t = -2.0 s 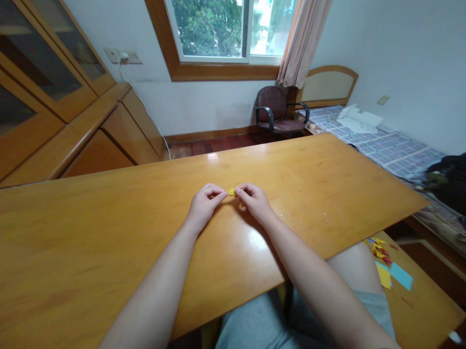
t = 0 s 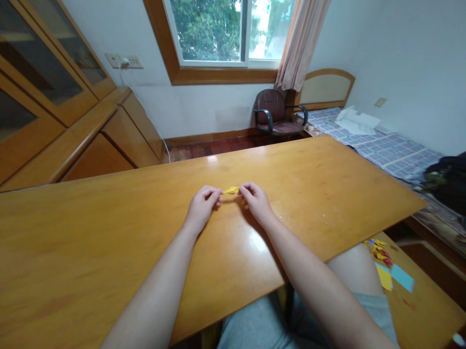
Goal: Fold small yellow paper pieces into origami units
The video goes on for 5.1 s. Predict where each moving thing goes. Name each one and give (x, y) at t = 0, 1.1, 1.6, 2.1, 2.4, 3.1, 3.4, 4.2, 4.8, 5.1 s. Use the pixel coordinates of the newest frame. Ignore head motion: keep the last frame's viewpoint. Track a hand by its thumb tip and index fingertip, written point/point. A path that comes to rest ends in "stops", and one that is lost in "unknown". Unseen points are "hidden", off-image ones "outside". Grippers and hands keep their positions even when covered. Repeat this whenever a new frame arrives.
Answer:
left hand: (221, 191)/(221, 196) (224, 195)/(223, 196) (224, 194)/(223, 197) (223, 194)/(223, 197) (224, 194)/(223, 197) (221, 192)/(217, 190) (226, 196)/(222, 193) stops
right hand: (240, 188)/(239, 192) (240, 188)/(240, 192) (239, 188)/(238, 192) (237, 190)/(237, 189) (236, 191)/(235, 186) (234, 197)/(233, 193) (233, 200)/(230, 196) stops

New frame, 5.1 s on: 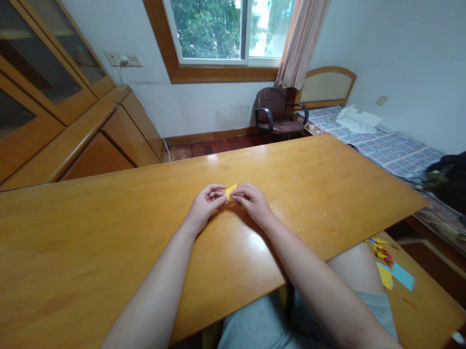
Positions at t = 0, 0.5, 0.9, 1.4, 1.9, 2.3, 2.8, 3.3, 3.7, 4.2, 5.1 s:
left hand: (228, 198)/(224, 190) (229, 200)/(226, 193) (230, 200)/(226, 193) (230, 201)/(226, 195) stops
right hand: (233, 197)/(231, 198) (233, 197)/(232, 200) (233, 195)/(232, 199) (234, 195)/(232, 198) (233, 195)/(231, 198) (235, 194)/(234, 191) (233, 196)/(237, 192) stops

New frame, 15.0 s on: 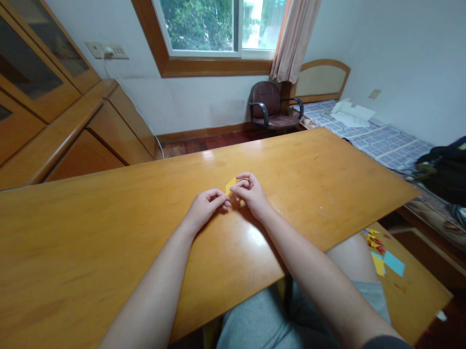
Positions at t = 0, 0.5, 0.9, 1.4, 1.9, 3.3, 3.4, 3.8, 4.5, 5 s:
left hand: (230, 197)/(227, 202) (230, 197)/(227, 202) (230, 196)/(226, 198) (230, 196)/(226, 200) (229, 197)/(224, 201) (228, 194)/(224, 199) (229, 195)/(224, 200) (228, 197)/(225, 201) (229, 194)/(224, 200) (226, 191)/(222, 190)
right hand: (232, 188)/(240, 180) (232, 187)/(240, 180) (235, 184)/(242, 178) (232, 186)/(240, 179) (232, 187)/(240, 179) (229, 190)/(234, 180) (229, 190)/(234, 180) (229, 191)/(235, 179) (234, 182)/(233, 182) (230, 188)/(232, 187)

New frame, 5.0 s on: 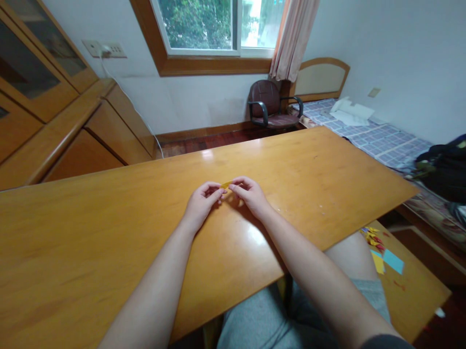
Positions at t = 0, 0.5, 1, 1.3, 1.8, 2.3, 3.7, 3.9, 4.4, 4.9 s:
right hand: (230, 187)/(232, 186) (233, 183)/(231, 184) (230, 186)/(231, 184) (231, 185)/(231, 183) (231, 185)/(231, 184) (231, 183)/(229, 189) (226, 193)/(226, 192) (227, 192)/(227, 192) (227, 193)/(227, 196) (226, 195)/(225, 198)

